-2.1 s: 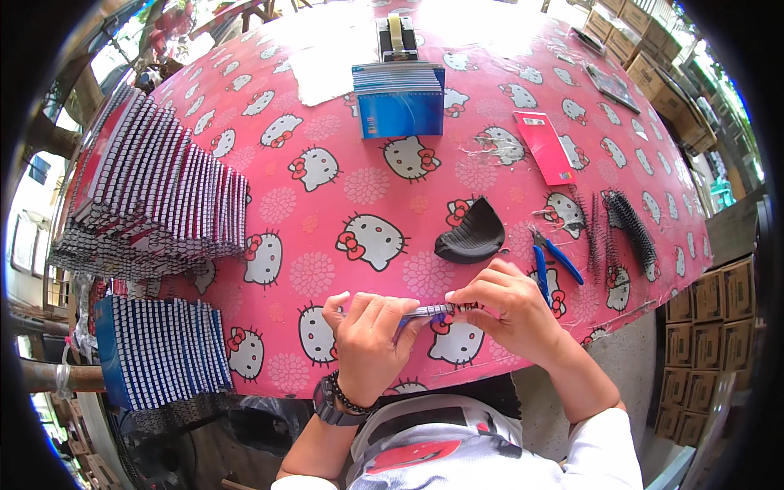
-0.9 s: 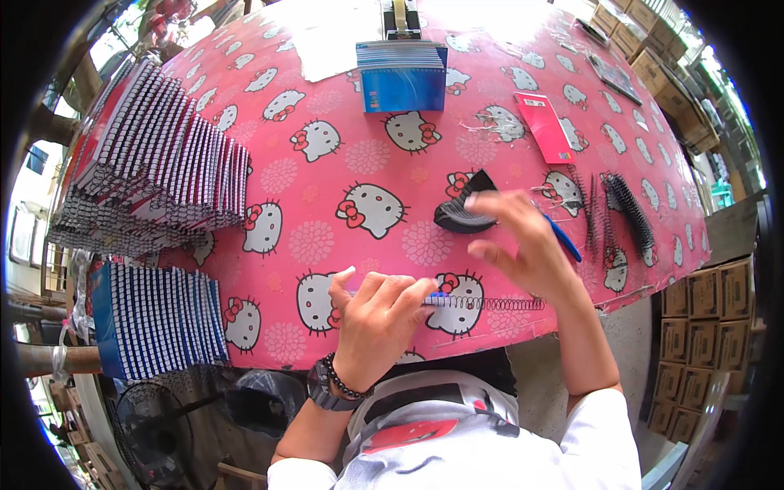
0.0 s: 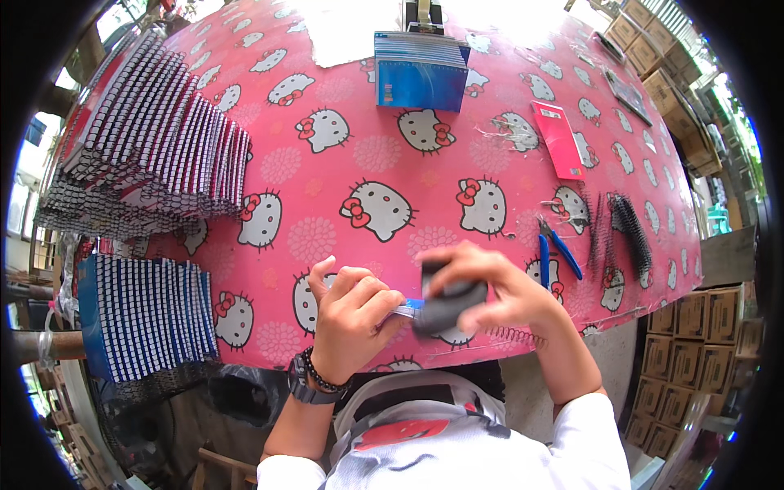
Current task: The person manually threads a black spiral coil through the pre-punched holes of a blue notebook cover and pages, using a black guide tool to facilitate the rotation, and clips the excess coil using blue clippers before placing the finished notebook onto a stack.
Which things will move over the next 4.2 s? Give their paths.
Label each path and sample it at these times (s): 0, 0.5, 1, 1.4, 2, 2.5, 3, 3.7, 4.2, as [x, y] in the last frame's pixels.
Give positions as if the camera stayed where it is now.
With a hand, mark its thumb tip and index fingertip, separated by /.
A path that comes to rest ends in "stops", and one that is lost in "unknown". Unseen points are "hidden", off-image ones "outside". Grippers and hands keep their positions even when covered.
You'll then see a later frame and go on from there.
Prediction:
black curved guide tool: [446, 301] [466, 229] [463, 224] [463, 224] [463, 224] [463, 224] [463, 224] [445, 270] [430, 297]
blue-handled clippers: [552, 246] [552, 246] [548, 247] [542, 302] [441, 311] [482, 304] [555, 245] stops
blue notebook: [405, 307] [418, 301] [422, 294] [419, 287] [415, 279] [420, 286] [405, 299] [406, 304] [397, 304]
black spiral coil: [492, 331] [483, 304] [475, 279] [467, 265] [443, 249] [448, 253] [466, 296] [464, 308] [463, 312]
left hand: [404, 315]/[397, 303] [420, 309]/[410, 289] [417, 292]/[406, 279] [414, 285]/[403, 272] [403, 284]/[397, 272] [411, 289]/[402, 274] [407, 310]/[403, 289] [399, 312]/[381, 300] [399, 313]/[381, 298]
right hand: [478, 333]/[442, 296] [469, 264]/[474, 202] [541, 276]/[569, 238] [541, 329]/[539, 274] [446, 338]/[459, 289] [474, 310]/[492, 274] [487, 257]/[482, 202] [456, 319]/[442, 273] [438, 312]/[424, 272]

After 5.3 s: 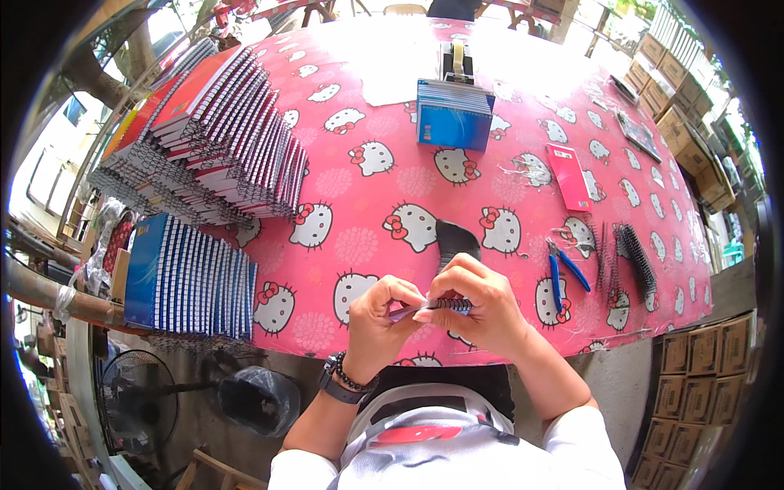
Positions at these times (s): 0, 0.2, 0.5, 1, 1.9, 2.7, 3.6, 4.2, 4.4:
blue notebook: [426, 311] [412, 314] [392, 305] [142, 269] stops
blue notebook: [453, 129] [453, 129] [453, 129] [453, 129] [396, 234] [435, 306] [445, 317] stops
black spiral coil: [446, 305] [416, 310] [293, 292] [163, 263] [153, 270] stops
black spiral coil: [603, 260] [603, 260] [603, 260] [603, 260] [603, 260] [603, 260] [500, 307] [489, 310] [488, 314]
left hand: [429, 313]/[413, 302] [425, 316]/[407, 304] [338, 313]/[329, 296] [122, 307]/[114, 294] [374, 274]/[332, 238] [415, 314]/[432, 300] [439, 320]/[442, 308] [430, 321]/[444, 304] [429, 320]/[442, 305]
right hand: [422, 318]/[429, 291] [419, 322]/[422, 300] [399, 339]/[398, 274] [488, 209]/[488, 184] [432, 215]/[433, 211] [598, 245]/[604, 238] [487, 317]/[483, 303] [486, 322]/[480, 305] [486, 322]/[478, 307]

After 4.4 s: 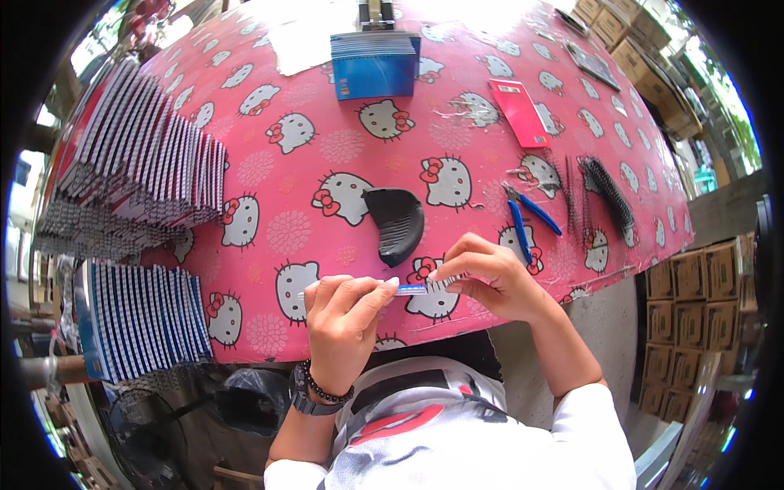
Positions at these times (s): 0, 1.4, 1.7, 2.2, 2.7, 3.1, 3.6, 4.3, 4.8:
black curved guide tool: [397, 223] [397, 223] [397, 223] [397, 223] [396, 228] [406, 226] [419, 277] [399, 284] [367, 261]
blue notebook: [399, 290] [376, 287] [393, 275] [400, 279] [337, 279] [359, 284] [360, 291] [345, 295] [345, 298]
black spiral coil: [447, 283] [436, 298] [438, 274] [443, 277] [464, 301] [465, 313] [464, 308] [445, 301] [401, 288]
left hand: [382, 300]/[393, 282] [373, 307]/[382, 291] [376, 283]/[382, 267] [402, 289]/[397, 269] [417, 299]/[410, 284] [413, 308]/[398, 289] [389, 299]/[371, 266] [372, 297]/[339, 275] [374, 294]/[341, 273]
right hand: [447, 291]/[434, 276] [445, 301]/[428, 290] [438, 283]/[430, 265] [442, 276]/[424, 242] [414, 246]/[380, 207] [415, 253]/[402, 209] [443, 303]/[416, 261] [423, 290]/[396, 265] [380, 288]/[365, 259]

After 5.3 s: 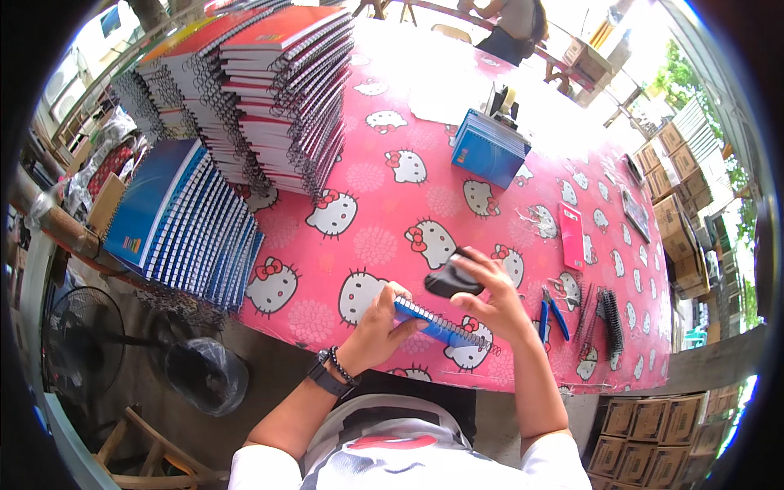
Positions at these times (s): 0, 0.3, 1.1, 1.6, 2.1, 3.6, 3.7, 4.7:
blue notebook: [430, 325] [443, 319] [393, 329] [295, 351] [137, 197] [152, 187] stops
blue notebook: [486, 158] [486, 158] [486, 158] [486, 158] [486, 158] [479, 160] [482, 162] [437, 316]
black spiral coil: [451, 327] [471, 311] [393, 313] [268, 322] [176, 220] [175, 197] stops
black spiral coil: [584, 317] [584, 317] [584, 317] [584, 317] [584, 317] [584, 317] [584, 317] [561, 321]
left hand: [422, 322]/[406, 299] [440, 313]/[427, 296] [395, 309]/[371, 299] [289, 309]/[262, 299] [111, 219]/[99, 202] [425, 300]/[416, 284] [431, 297]/[423, 281] [441, 317]/[450, 308]
right hand: [449, 301]/[458, 260] [444, 317]/[453, 290] [399, 309]/[393, 290] [303, 316]/[263, 288] [185, 125]/[182, 109] [505, 166]/[514, 167] [508, 167]/[516, 169] [563, 291]/[573, 284]

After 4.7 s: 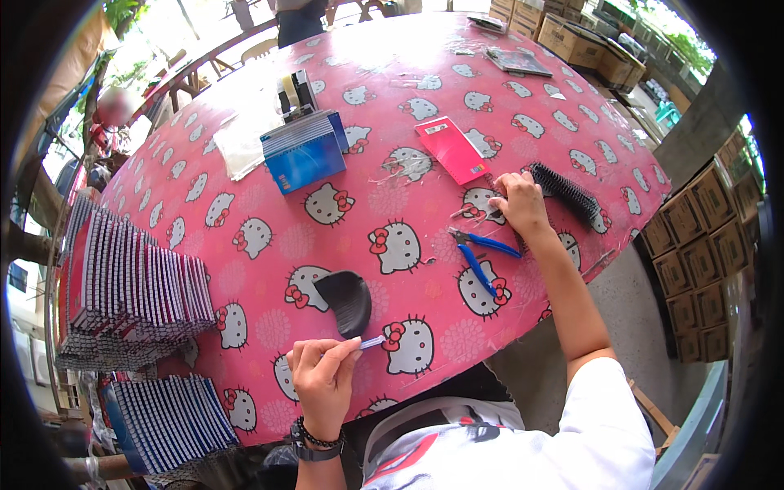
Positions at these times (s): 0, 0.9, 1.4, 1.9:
black curved guide tool: [347, 300] [347, 300] [347, 300] [369, 298]
blue notebook: [365, 344] [356, 342] [296, 360] [358, 361]
black spiral coil: [514, 230] [372, 336] [379, 344] [375, 364]
left hand: [357, 352]/[355, 342] [352, 347]/[349, 339] [382, 351]/[368, 338] [384, 365]/[359, 349]
right hand: [493, 202]/[498, 186] [400, 329]/[384, 322] [379, 308]/[355, 284] [383, 321]/[365, 284]

